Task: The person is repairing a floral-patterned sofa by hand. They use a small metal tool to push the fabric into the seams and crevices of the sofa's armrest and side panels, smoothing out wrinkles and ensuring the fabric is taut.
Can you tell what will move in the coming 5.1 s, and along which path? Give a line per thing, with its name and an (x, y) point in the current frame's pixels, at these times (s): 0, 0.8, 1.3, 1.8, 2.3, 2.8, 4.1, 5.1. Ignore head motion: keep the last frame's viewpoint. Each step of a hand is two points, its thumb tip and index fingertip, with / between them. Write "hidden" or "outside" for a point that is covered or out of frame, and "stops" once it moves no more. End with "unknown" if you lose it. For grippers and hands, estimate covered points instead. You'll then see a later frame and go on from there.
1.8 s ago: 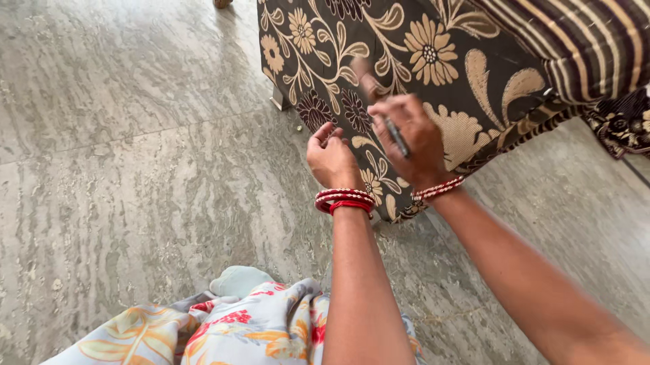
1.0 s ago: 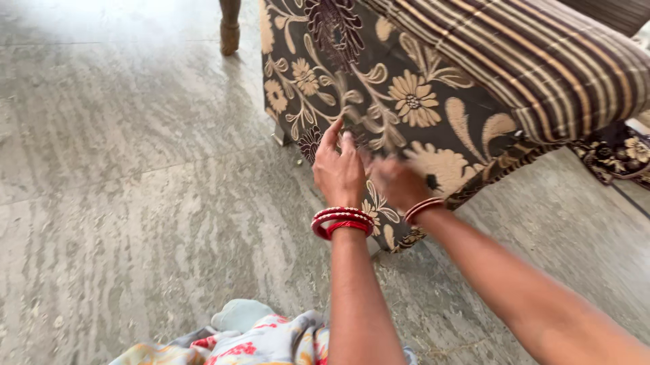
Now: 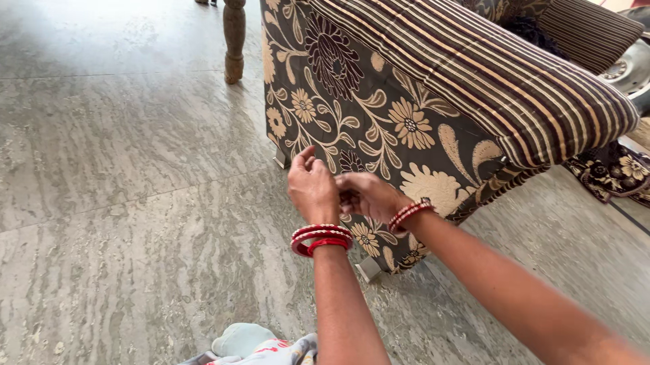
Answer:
black-handled paintbrush: (342, 191) (344, 157) (332, 138) (350, 207) (364, 234) (392, 256) (411, 265) (394, 238)
left hand: (315, 166)/(311, 151) (310, 160)/(309, 146) (312, 151)/(301, 134) (333, 203)/(328, 192) (340, 243)/(339, 240) (348, 243)/(353, 245) (348, 259)/(345, 268) (329, 238)/(326, 231)
right hand: (341, 179)/(336, 193) (358, 151)/(370, 152) (334, 136)/(357, 122) (359, 204)/(377, 205) (380, 226)/(386, 228) (394, 242)/(403, 238) (418, 252)/(437, 262) (388, 228)/(394, 234)

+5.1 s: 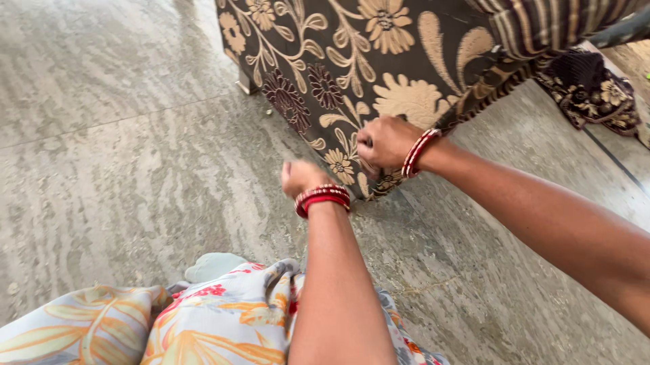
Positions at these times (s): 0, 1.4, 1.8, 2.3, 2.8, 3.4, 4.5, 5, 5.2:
black-handled paintbrush: (368, 157) (347, 202) (343, 201) (355, 210) (376, 226) (405, 225) (354, 214) (350, 177) (348, 157)
left hand: (298, 162)/(294, 156) (321, 196)/(321, 195) (320, 194)/(325, 202) (330, 196)/(330, 199) (346, 197)/(346, 203) (342, 199)/(344, 204) (316, 195)/(326, 197) (319, 186)/(320, 184) (321, 179)/(322, 178)
right hand: (361, 147)/(368, 153) (342, 203)/(351, 206) (341, 201)/(343, 202) (353, 208)/(356, 218) (390, 221)/(383, 226) (421, 236)/(411, 229) (348, 210)/(353, 212) (346, 178)/(345, 172) (350, 172)/(346, 158)

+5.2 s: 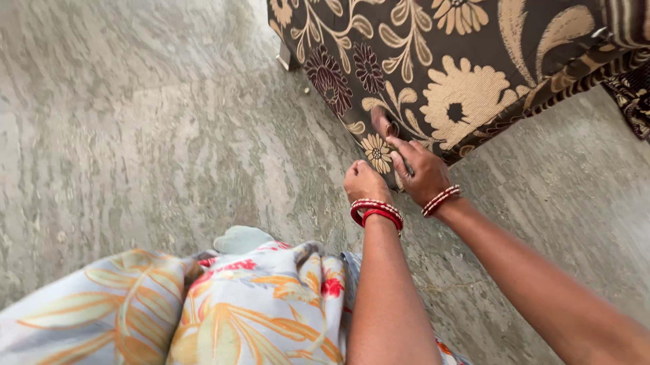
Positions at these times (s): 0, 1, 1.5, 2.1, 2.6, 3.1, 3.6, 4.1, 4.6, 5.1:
black-handled paintbrush: (393, 142) outside outside outside outside outside (296, 4) (329, 69) (376, 102) (433, 163)
left hand: (360, 163)/(360, 162) outside outside outside outside (292, 32)/(263, 19) (318, 59)/(293, 51) (332, 114)/(321, 103) (344, 123)/(330, 119) (416, 132)/(401, 136)
right hand: (394, 158)/(391, 143) outside outside outside outside outside (291, 2)/(296, 8) (326, 74)/(330, 85) (372, 101)/(381, 116) (430, 160)/(445, 177)

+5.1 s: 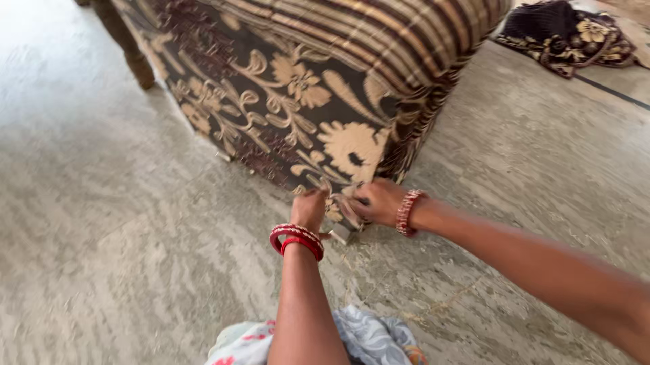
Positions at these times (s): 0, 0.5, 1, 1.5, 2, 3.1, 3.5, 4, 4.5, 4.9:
black-handled paintbrush: (353, 203) (467, 194) (449, 202) (449, 190) (477, 142) (587, 79) (562, 93) (606, 162) (429, 188) (368, 161)
left hand: (328, 184)/(324, 187) (414, 191)/(397, 196) (417, 193)/(401, 202) (448, 169)/(428, 167) (466, 156)/(438, 143) (479, 92)/(459, 77) outside/(509, 7) (307, 48)/(314, 31) (285, 97)/(287, 81) (252, 126)/(251, 106)
right hand: (347, 203)/(371, 208) (497, 200)/(480, 196) (473, 208)/(455, 204) (454, 183)/(439, 185) (486, 140)/(471, 139) (614, 69)/(581, 71) (578, 92)/(554, 83) (607, 142)/(584, 142) (422, 188)/(411, 186) (361, 169)/(360, 167)

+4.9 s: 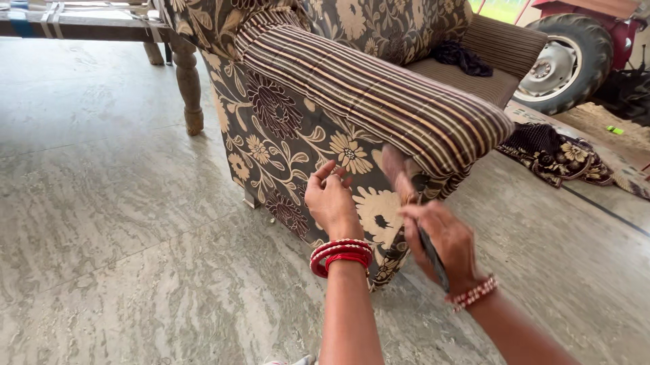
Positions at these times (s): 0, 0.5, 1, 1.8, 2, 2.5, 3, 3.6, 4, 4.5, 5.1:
black-handled paintbrush: (413, 211) (372, 190) (330, 151) (336, 185) (342, 173) (333, 154) (243, 129) (230, 102) (234, 99) (253, 108) (233, 79)
left hand: (333, 177)/(333, 163) (312, 182)/(313, 168) (293, 171)/(294, 166) (290, 183)/(291, 181) (303, 189)/(303, 188) (291, 147)/(291, 165) (224, 114)/(228, 115) (210, 89)/(212, 90) (216, 70)/(216, 72) (206, 52)/(210, 55) (200, 38)/(207, 41)
right hand: (409, 215)/(406, 215) (370, 191)/(369, 192) (329, 157)/(328, 160) (335, 186)/(335, 189) (339, 179)/(342, 184) (333, 165)/(329, 158) (238, 131)/(241, 130) (228, 109)/(228, 105) (233, 110)/(231, 101) (248, 107)/(248, 107) (228, 82)/(224, 85)

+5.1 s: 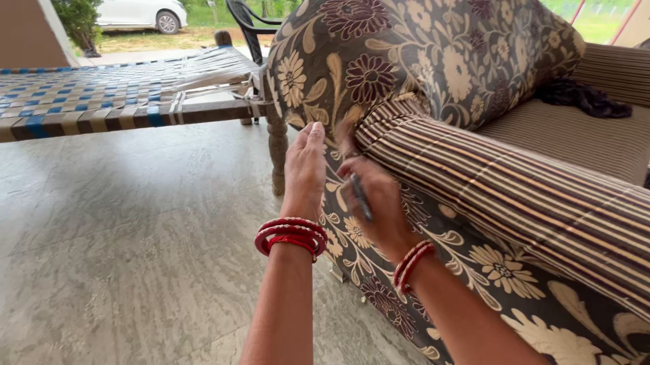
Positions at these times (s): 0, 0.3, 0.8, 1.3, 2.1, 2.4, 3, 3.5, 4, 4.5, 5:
black-handled paintbrush: (352, 170) (384, 136) (360, 152) (364, 189) (364, 190) (363, 212) (400, 215) (422, 212) (417, 217) (413, 245) (419, 251)
left hand: (315, 125)/(318, 124) (318, 119)/(318, 116) (316, 119)/(320, 117) (320, 152)/(315, 149) (330, 172)/(321, 169) (345, 170)/(337, 170) (377, 213)/(361, 208) (380, 204)/(361, 199) (367, 211)/(350, 206) (357, 209)/(350, 210) (362, 209)/(362, 223)
right hand: (347, 176)/(340, 177) (365, 143)/(362, 141) (353, 153)/(344, 149) (360, 193)/(357, 192) (362, 196)/(358, 194) (362, 218)/(360, 220) (401, 222)/(398, 216) (423, 226)/(417, 215) (423, 229)/(417, 229) (416, 247)/(412, 251) (415, 247)/(412, 251)

